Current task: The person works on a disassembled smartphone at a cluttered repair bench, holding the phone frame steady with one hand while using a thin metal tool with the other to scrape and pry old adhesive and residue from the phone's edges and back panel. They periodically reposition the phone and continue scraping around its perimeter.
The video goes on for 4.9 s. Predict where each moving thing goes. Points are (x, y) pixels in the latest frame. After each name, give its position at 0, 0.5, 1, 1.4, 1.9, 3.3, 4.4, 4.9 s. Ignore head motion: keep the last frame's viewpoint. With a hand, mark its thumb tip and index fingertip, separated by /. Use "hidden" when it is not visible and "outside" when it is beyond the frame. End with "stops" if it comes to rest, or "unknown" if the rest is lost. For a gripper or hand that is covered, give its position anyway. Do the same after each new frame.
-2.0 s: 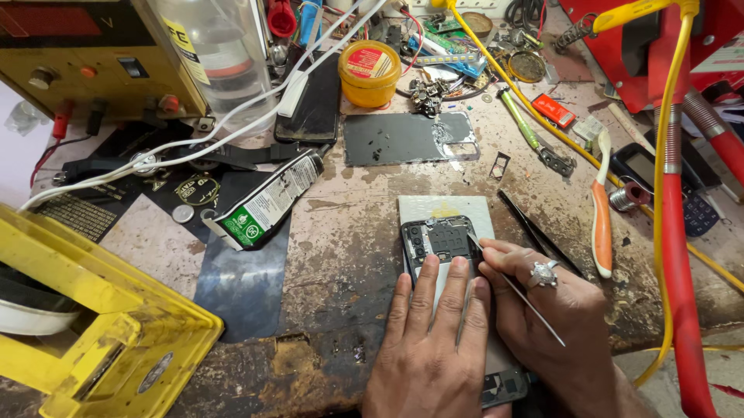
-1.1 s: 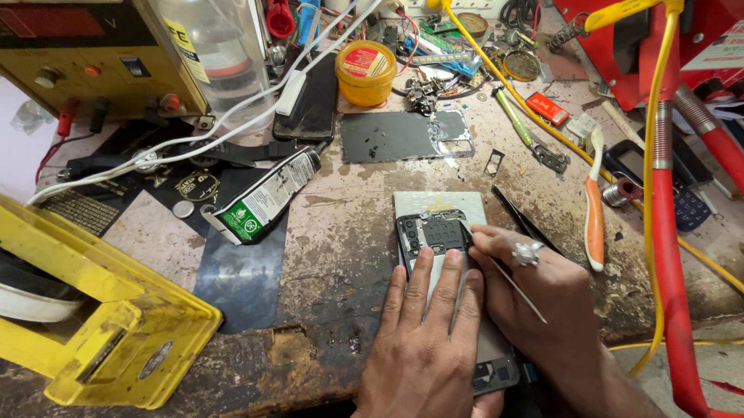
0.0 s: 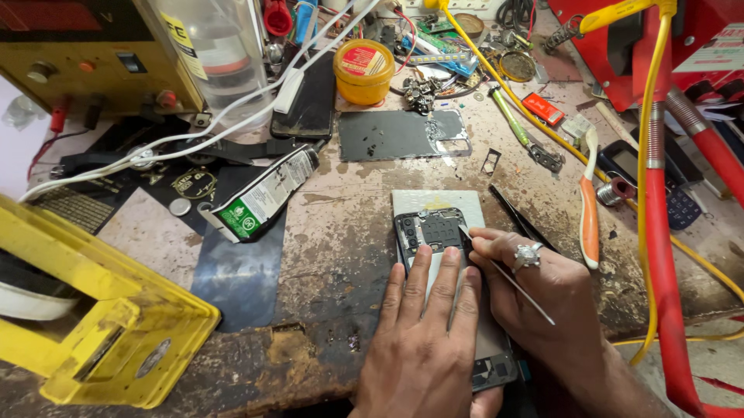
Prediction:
thin flat metal scraper: (507, 276) (501, 273) (496, 269) (503, 283) (501, 278) (497, 272) (501, 266) (496, 262)

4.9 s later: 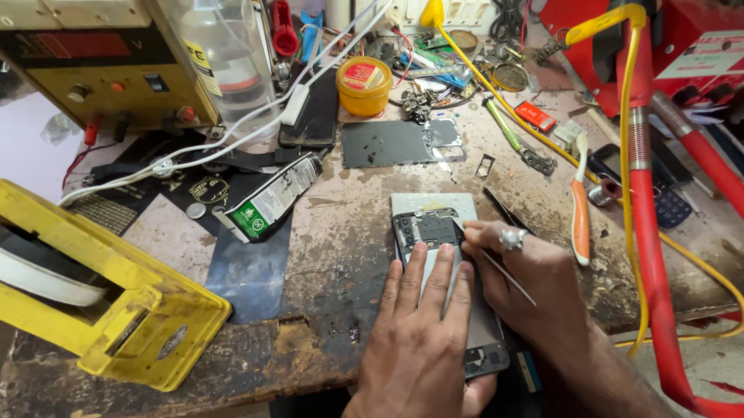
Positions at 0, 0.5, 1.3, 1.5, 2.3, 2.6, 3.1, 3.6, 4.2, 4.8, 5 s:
opened smartphone without back cover: (444, 288) (445, 286) (446, 287) (444, 286) (423, 279) (407, 263) (388, 251) stops
white padded envelope: (445, 274) (445, 274) (445, 274) (445, 274) (445, 274) (442, 275) (417, 281) (412, 281) (409, 283) stops
thin flat metal scraper: (495, 264) (499, 262) (490, 242) (506, 257) (570, 238) (530, 230) (553, 244) (474, 165) (462, 180) (450, 176) (447, 176)
left hand: (481, 379)/(458, 263) (482, 375)/(458, 260) (481, 372)/(460, 259) (499, 379)/(459, 260) (467, 376)/(454, 260) (456, 316)/(378, 222) (451, 299)/(409, 192) (457, 296)/(421, 204) (454, 304)/(398, 163) (461, 306)/(383, 143) (455, 308)/(379, 149)
right hand: (469, 248)/(476, 236) (472, 245)/(476, 234) (463, 230)/(470, 219) (476, 243)/(483, 231) (525, 226)/(528, 218) (503, 247)/(507, 232) (509, 245)/(511, 237) (457, 195)/(458, 189) (447, 204)/(439, 196) (427, 196)/(431, 182) (429, 194)/(432, 181)

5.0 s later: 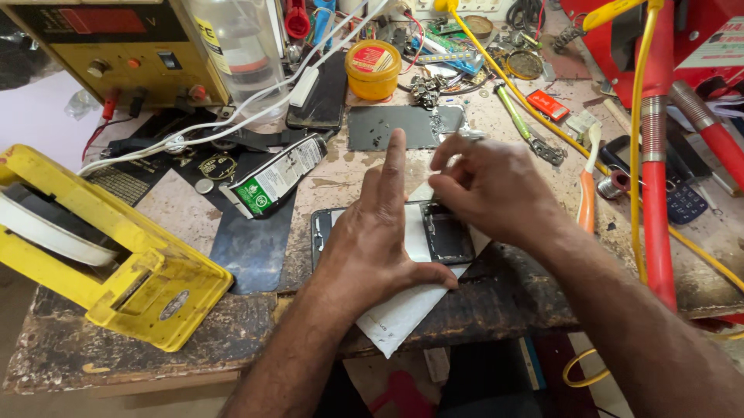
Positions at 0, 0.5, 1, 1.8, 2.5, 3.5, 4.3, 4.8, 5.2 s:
thin flat metal scraper: (456, 165) (473, 155) (475, 152) (493, 145) (481, 164) (488, 167) (479, 162) (528, 159) (598, 220)
left hand: (456, 296)/(387, 135) (458, 293)/(395, 130) (457, 294)/(409, 148) (464, 281)/(432, 195) (462, 284)/(421, 195) (453, 285)/(414, 197) (456, 284)/(416, 194) (468, 280)/(429, 183) (477, 257)/(482, 195)
right hand: (436, 182)/(440, 170) (445, 180)/(454, 171) (452, 182)/(462, 173) (471, 172)/(469, 171) (462, 188)/(457, 187) (478, 183)/(474, 177) (470, 191)/(463, 187) (502, 193)/(497, 186) (542, 231)/(543, 222)

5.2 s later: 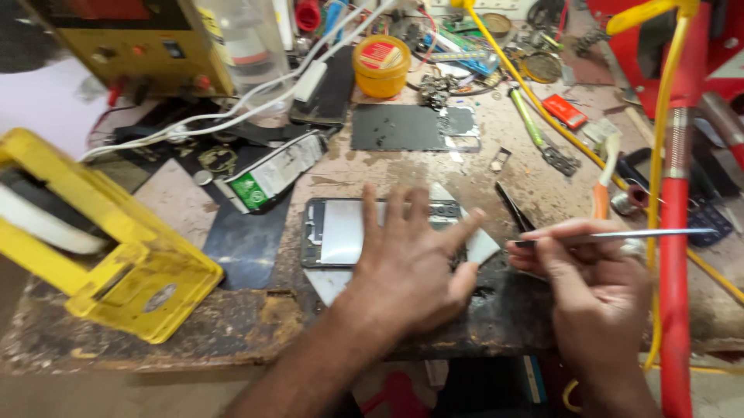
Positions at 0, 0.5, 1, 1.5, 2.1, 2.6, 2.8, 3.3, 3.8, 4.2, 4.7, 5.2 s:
opened smartphone without back cover: (384, 233) (391, 232) (391, 232) (391, 232) (400, 237) (396, 236) (394, 242) (395, 260) (394, 262) (393, 263) (400, 265) (391, 260)
white padded envelope: (399, 265) (403, 270) (403, 270) (403, 270) (403, 270) (403, 270) (404, 271) (405, 279) (405, 278) (404, 280) (406, 283) (401, 277)
thin flat metal scraper: (610, 236) (627, 240) (617, 223) (615, 226) (605, 237) (605, 234) (585, 242) (542, 325) (539, 324) (515, 322) (526, 315) (553, 271)
left hand: (479, 265)/(489, 201) (357, 212)/(351, 192) (325, 181)/(313, 185) (324, 340)/(301, 350) (359, 292)/(311, 203) (397, 323)/(365, 291) (446, 284)/(428, 195) (467, 301)/(443, 203) (469, 303)/(447, 205) (469, 302)/(445, 204) (473, 306)/(453, 216) (468, 296)/(432, 209)
right hand: (550, 243)/(552, 234) (580, 232)/(580, 237) (561, 228)/(568, 215) (568, 229)/(575, 226) (573, 241)/(576, 236) (547, 245)/(551, 231) (525, 252)/(528, 238) (504, 304)/(511, 300) (510, 313)/(512, 308) (496, 308)/(501, 304) (510, 299)/(509, 286) (555, 332)/(658, 261)

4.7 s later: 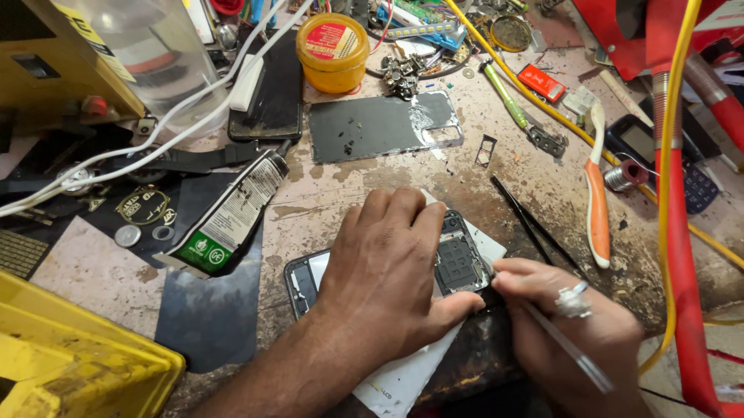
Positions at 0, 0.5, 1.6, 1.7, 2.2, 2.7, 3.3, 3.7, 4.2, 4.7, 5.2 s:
opened smartphone without back cover: (388, 274) (378, 270) (378, 275) (384, 281) (414, 308) (414, 310) (416, 308) (413, 306) (414, 307) (412, 306) (387, 284)
white padded envelope: (407, 308) (400, 303) (407, 298) (410, 303) (426, 307) (425, 310) (428, 309) (424, 307) (426, 307) (425, 306) (410, 302)
thin flat metal scraper: (546, 325) (575, 280) (498, 241) stops
long dark metal tweezers: (534, 228) (534, 228) (609, 284) (612, 297) (568, 325) (548, 326) (582, 295) (557, 316) (563, 324) (563, 320) (562, 310)
left hand: (474, 307)/(437, 213) (469, 298)/(413, 209) (451, 289)/(403, 197) (451, 292)/(404, 194) (477, 293)/(405, 205) (481, 294)/(398, 193) (477, 292)/(408, 197) (473, 292)/(404, 197) (473, 290)/(405, 197) (473, 289)/(409, 197) (458, 292)/(406, 188)
right hand: (508, 288)/(506, 277) (560, 318)/(655, 233) (531, 276)/(559, 244) (525, 279)/(561, 261) (491, 280)/(529, 274) (483, 275)/(509, 281) (504, 267)/(524, 268) (489, 267)/(509, 269) (492, 275)/(513, 283) (497, 268)/(515, 278) (491, 267)/(511, 272)

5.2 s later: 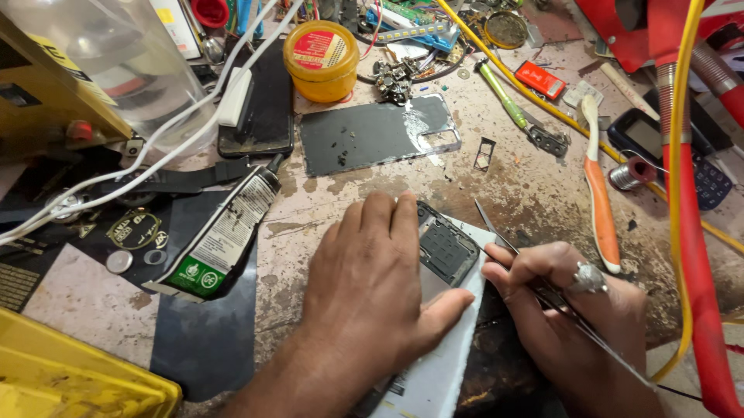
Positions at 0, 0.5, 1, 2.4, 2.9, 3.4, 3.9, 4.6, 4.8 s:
opened smartphone without back cover: (391, 293) (374, 274) (374, 269) (371, 266) stops
white padded envelope: (414, 315) (397, 308) (396, 306) (388, 301) stops
long dark metal tweezers: (572, 319) (581, 344) (581, 349) (555, 355) (557, 356) (548, 342) (559, 346) (545, 310) (549, 332)
left hand: (464, 299)/(405, 194) (449, 299)/(409, 194) (464, 295)/(418, 196) (454, 294)/(421, 194) (455, 292)/(419, 196) (456, 292)/(421, 194) (455, 291)/(421, 196) stops
right hand: (496, 271)/(518, 277) (499, 303)/(523, 303) (497, 289)/(520, 296) (482, 296)/(503, 295) (484, 294)/(506, 293) (479, 285)/(496, 277) (477, 282)/(492, 274) (470, 266)/(491, 261) (472, 273)/(490, 267)

